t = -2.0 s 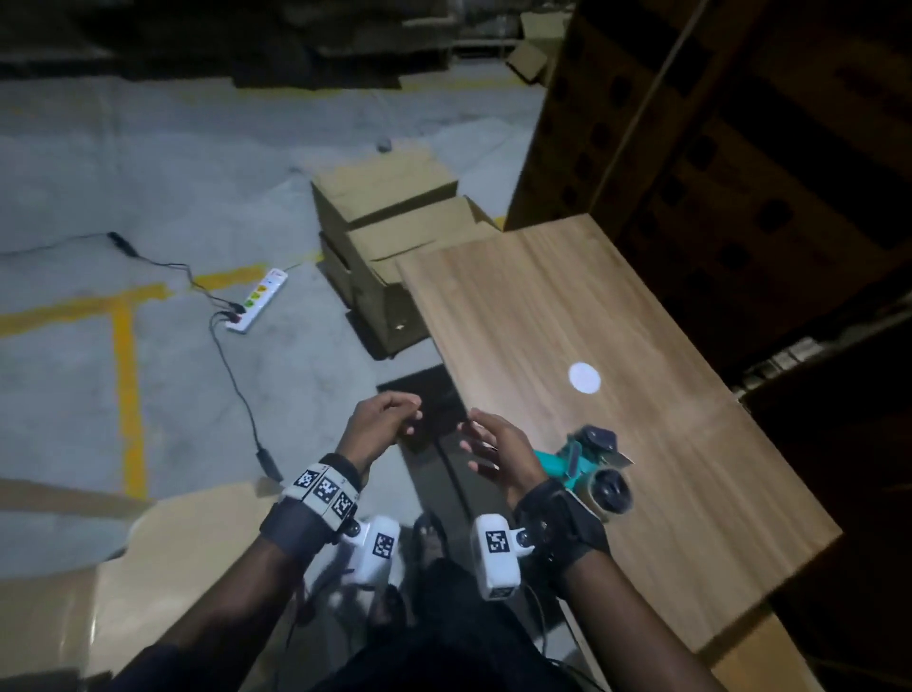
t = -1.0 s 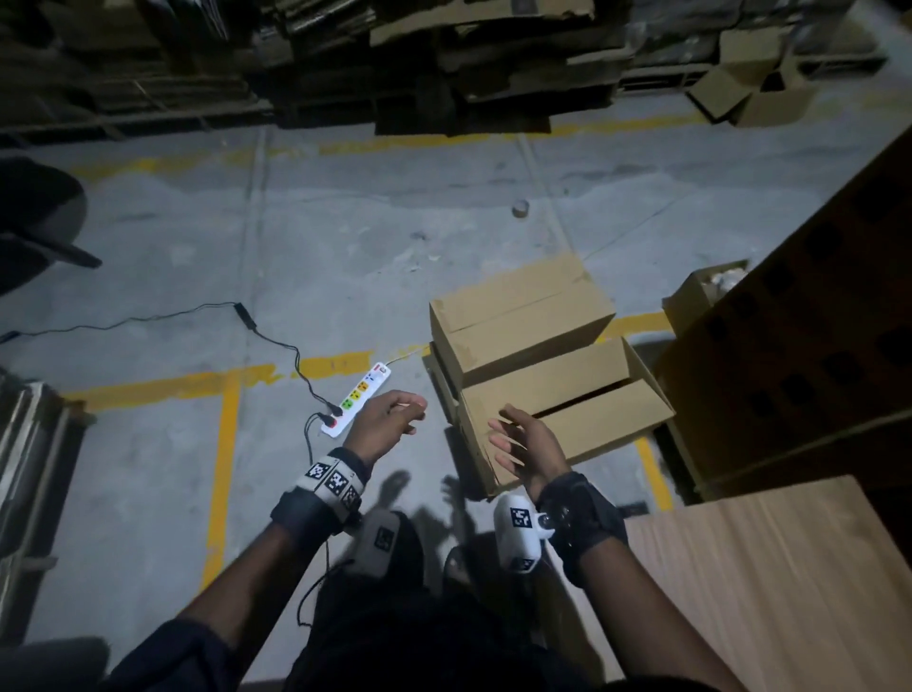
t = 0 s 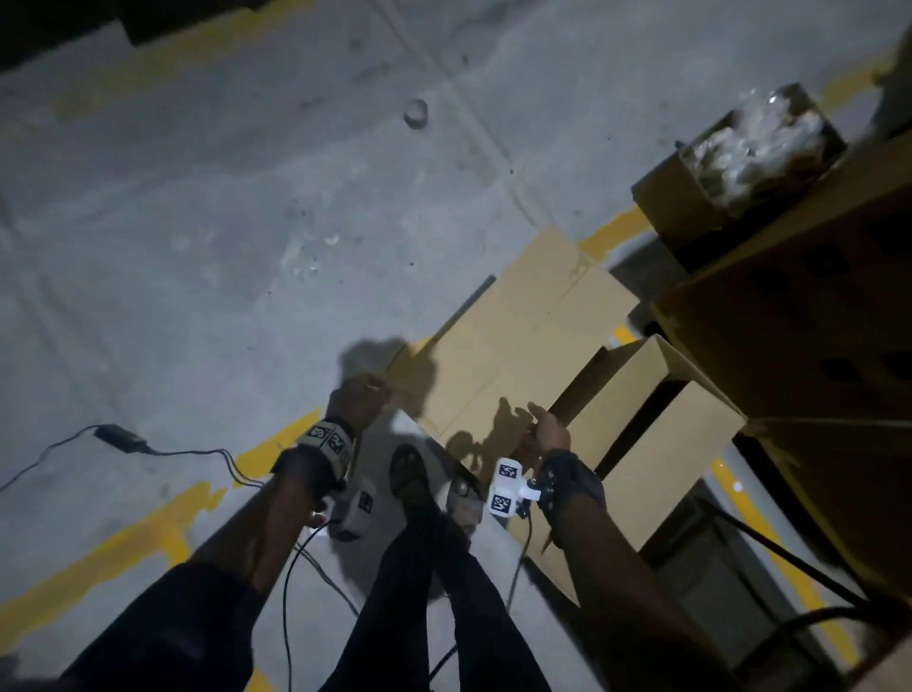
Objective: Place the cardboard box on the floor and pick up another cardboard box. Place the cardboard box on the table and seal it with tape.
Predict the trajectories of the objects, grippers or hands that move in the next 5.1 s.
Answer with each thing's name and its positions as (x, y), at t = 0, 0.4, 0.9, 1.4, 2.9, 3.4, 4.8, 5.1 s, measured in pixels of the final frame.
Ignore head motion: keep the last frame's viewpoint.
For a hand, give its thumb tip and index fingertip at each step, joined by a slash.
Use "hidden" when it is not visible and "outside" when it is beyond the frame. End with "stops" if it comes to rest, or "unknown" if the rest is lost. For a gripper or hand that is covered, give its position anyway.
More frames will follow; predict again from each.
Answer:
long brown cardboard box: (510, 350) (512, 346) (513, 331) (701, 286) outside outside outside outside
left hand: (395, 387)/(390, 393) (429, 379)/(416, 367) (441, 367)/(426, 363) (550, 408)/(505, 334) outside outside outside outside
right hand: (528, 410)/(520, 413) (521, 383)/(533, 409) (513, 382)/(551, 405) (727, 454)/(774, 429) outside outside outside outside

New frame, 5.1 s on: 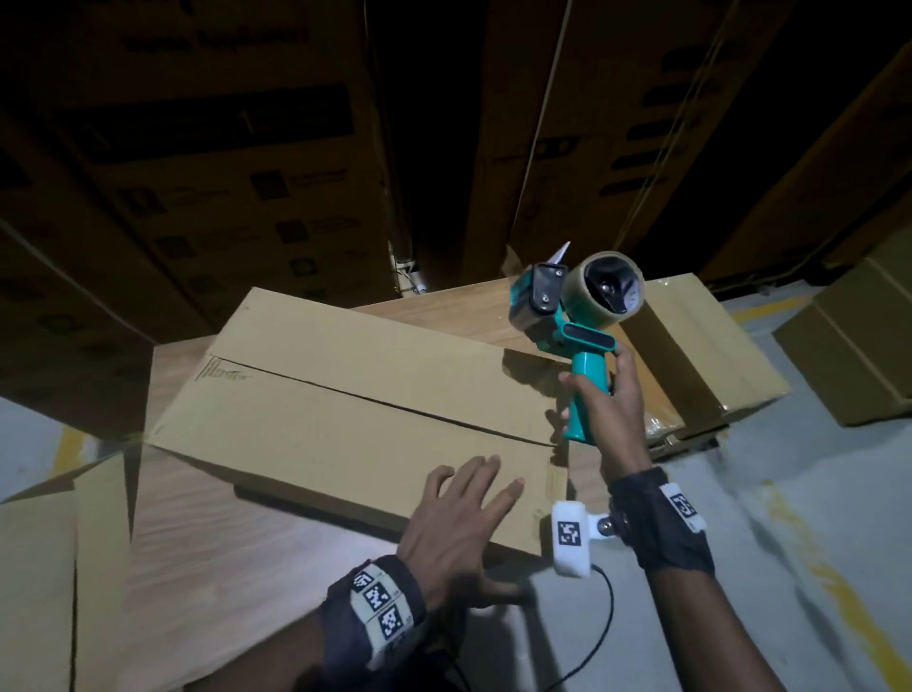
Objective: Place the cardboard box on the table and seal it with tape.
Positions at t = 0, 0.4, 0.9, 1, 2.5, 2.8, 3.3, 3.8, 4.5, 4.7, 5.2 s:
long brown cardboard box: (363, 414) (385, 429) stops
teal tape dispenser: (580, 321) (479, 334) (336, 345) (330, 342) (352, 333) (350, 346) (357, 352) (357, 355) (344, 356) stops
left hand: (536, 602)/(517, 482) (357, 386)/(385, 388) (189, 337)/(237, 362) (198, 346)/(224, 368) (149, 339)/(151, 339) (167, 352)/(170, 347) (180, 370)/(185, 365) (198, 371)/(187, 338) (236, 383)/(233, 371) (230, 379)/(233, 364) (233, 405)/(232, 341)
right hand: (570, 376)/(602, 339) (470, 407)/(492, 342) (319, 429)/(318, 354) (315, 427)/(311, 351) (365, 385)/(325, 333) (368, 394)/(319, 343) (376, 398)/(343, 352) (376, 399)/(348, 356) (366, 401)/(346, 359) (366, 401)/(346, 359) (377, 406)/(345, 357)

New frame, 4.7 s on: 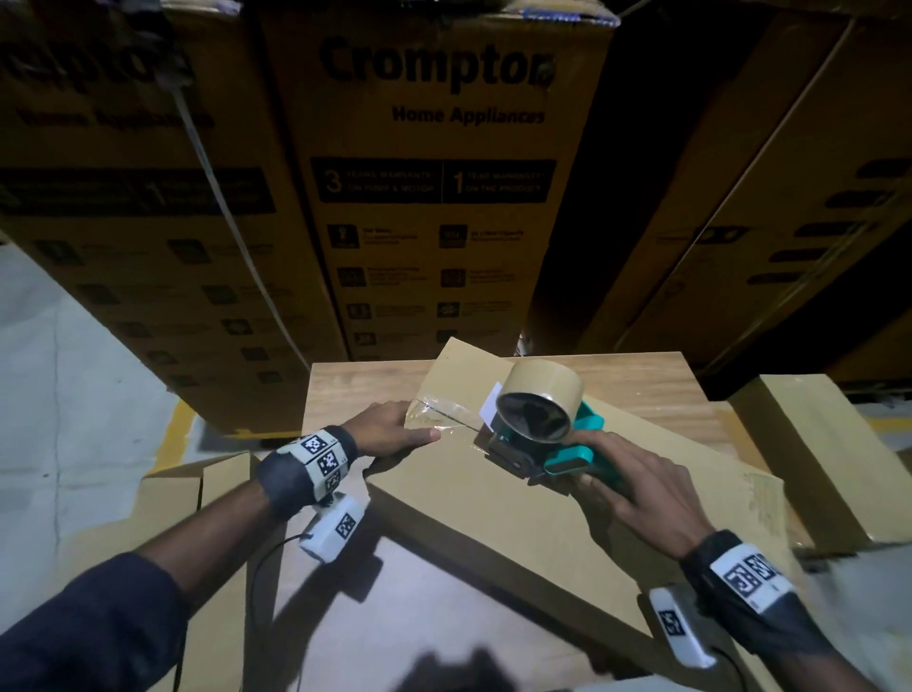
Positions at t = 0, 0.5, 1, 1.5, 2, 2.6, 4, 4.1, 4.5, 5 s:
long brown cardboard box: (559, 502) (559, 502) (559, 502) (559, 502) (559, 502) (561, 495) (468, 448) (466, 448) (457, 446) (458, 446)
teal tape dispenser: (537, 424) (535, 425) (624, 464) (684, 495) (689, 499) (690, 497) (652, 485) (664, 492) stops
left hand: (441, 430)/(430, 410) (449, 459)/(445, 392) (448, 461)/(446, 394) (460, 470)/(445, 394) (614, 568)/(576, 462) (468, 450)/(447, 390) (383, 388)/(364, 342) (383, 389)/(363, 343) (469, 446)/(450, 378) (664, 603)/(621, 493)
right hand: (587, 485)/(573, 438) (589, 490)/(572, 436) (717, 552)/(672, 480) (761, 593)/(734, 513) (748, 580)/(734, 515) (745, 577)/(741, 507) (714, 555)/(705, 490) (731, 560)/(713, 496) (716, 566)/(717, 501) (717, 568)/(720, 501)

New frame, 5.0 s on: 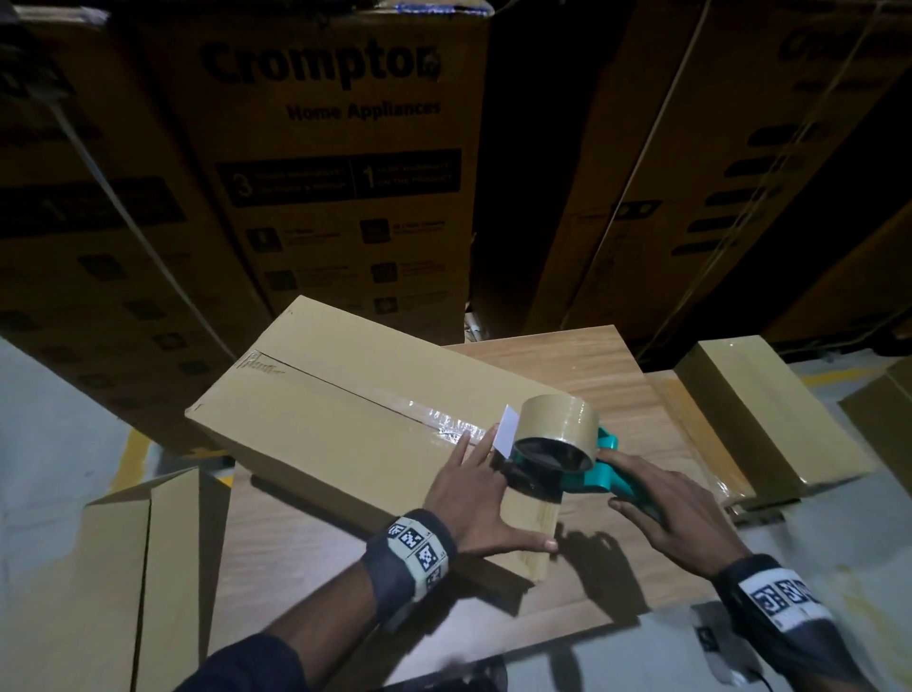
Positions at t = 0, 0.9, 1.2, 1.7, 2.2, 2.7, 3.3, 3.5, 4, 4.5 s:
long brown cardboard box: (388, 432) (379, 420) (377, 418) (378, 414) (384, 412) (412, 402) (422, 399) (423, 399) (418, 398) (428, 395)
teal tape dispenser: (557, 451) (604, 463) (696, 478) (688, 484) (660, 499) (703, 518) (599, 520) (595, 517) (580, 561) (647, 550)
left hand: (559, 549)/(530, 456) (545, 524)/(502, 429) (542, 519)/(502, 428) (552, 515)/(555, 452) (550, 514)/(553, 454) (545, 517)/(562, 455) (546, 518)/(560, 454) (546, 519)/(561, 455) (534, 526)/(563, 455) (523, 541)/(565, 479)
right hand: (613, 513)/(603, 448) (659, 534)/(644, 460) (747, 545)/(735, 480) (757, 545)/(729, 489) (722, 569)/(706, 502) (770, 598)/(751, 526) (633, 593)/(621, 541) (635, 588)/(617, 536) (621, 613)/(598, 563) (640, 603)/(646, 560)

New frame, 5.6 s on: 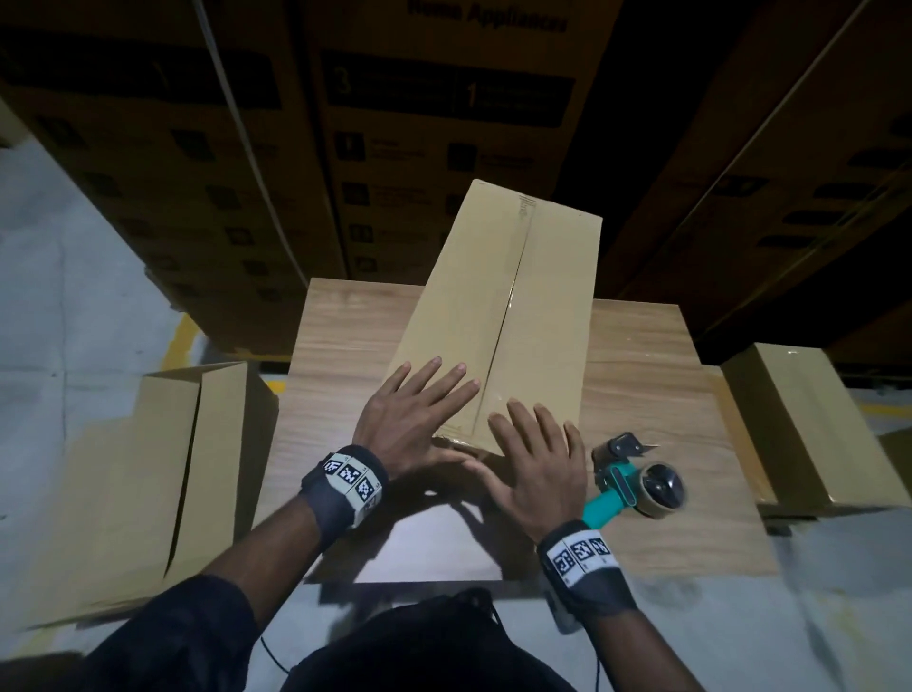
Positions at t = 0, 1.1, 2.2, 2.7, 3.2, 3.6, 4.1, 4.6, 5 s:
teal tape dispenser: (630, 482) (633, 486) (559, 393) (498, 408) (486, 399) (548, 387) (514, 381) stops
left hand: (476, 462)/(472, 383) (496, 444)/(497, 354) (487, 392)/(500, 409) (420, 417)/(428, 411) (398, 408)/(396, 407) (390, 376)/(380, 379) (380, 370)/(367, 380) (388, 376)/(377, 387) (393, 380)/(388, 398)
right hand: (472, 466)/(498, 416) (591, 495)/(621, 495) (569, 474)/(577, 440) (522, 480)/(525, 442) (536, 457)/(522, 416) (575, 443)/(569, 405) (562, 435)/(546, 395) (558, 439)/(543, 399) (560, 442)/(544, 400)

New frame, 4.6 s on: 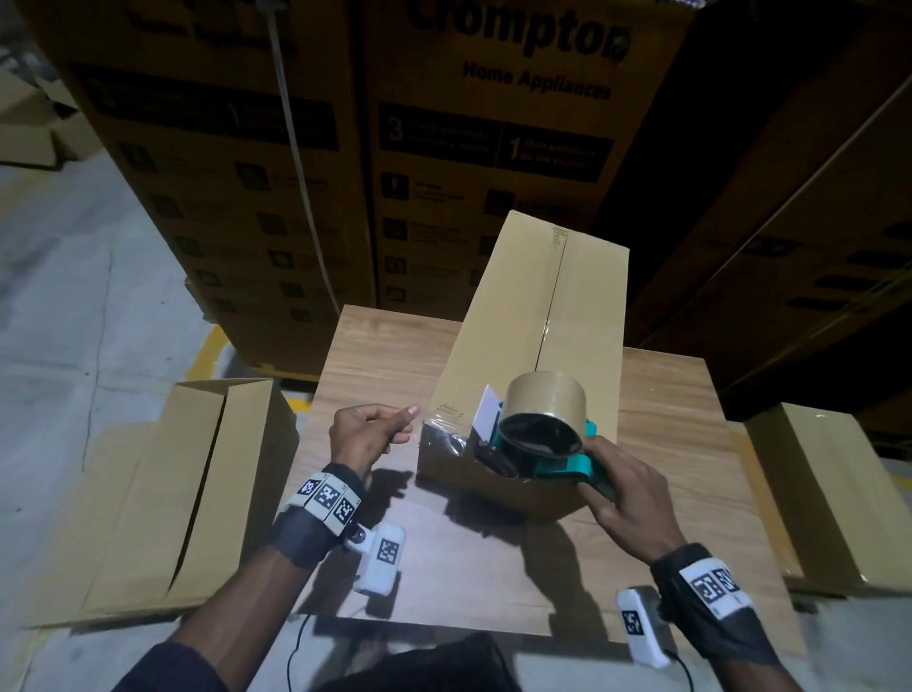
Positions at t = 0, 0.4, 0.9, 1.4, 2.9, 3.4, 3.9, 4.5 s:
teal tape dispenser: (539, 434) (541, 432) (546, 434) (554, 435) (670, 495) (672, 496) (740, 524) (647, 525)
left hand: (416, 411)/(404, 421) (422, 416)/(414, 433) (424, 445)/(427, 389) (431, 452)/(467, 421) (484, 502)/(542, 454) (531, 497)/(584, 467) (525, 501)/(580, 467) (516, 508)/(579, 463)
right hand: (584, 491)/(571, 450) (584, 495)/(572, 451) (585, 498)/(574, 457) (605, 499)/(592, 456) (724, 559)/(715, 510) (722, 562)/(717, 508) (806, 597)/(797, 544) (673, 597)/(670, 549)

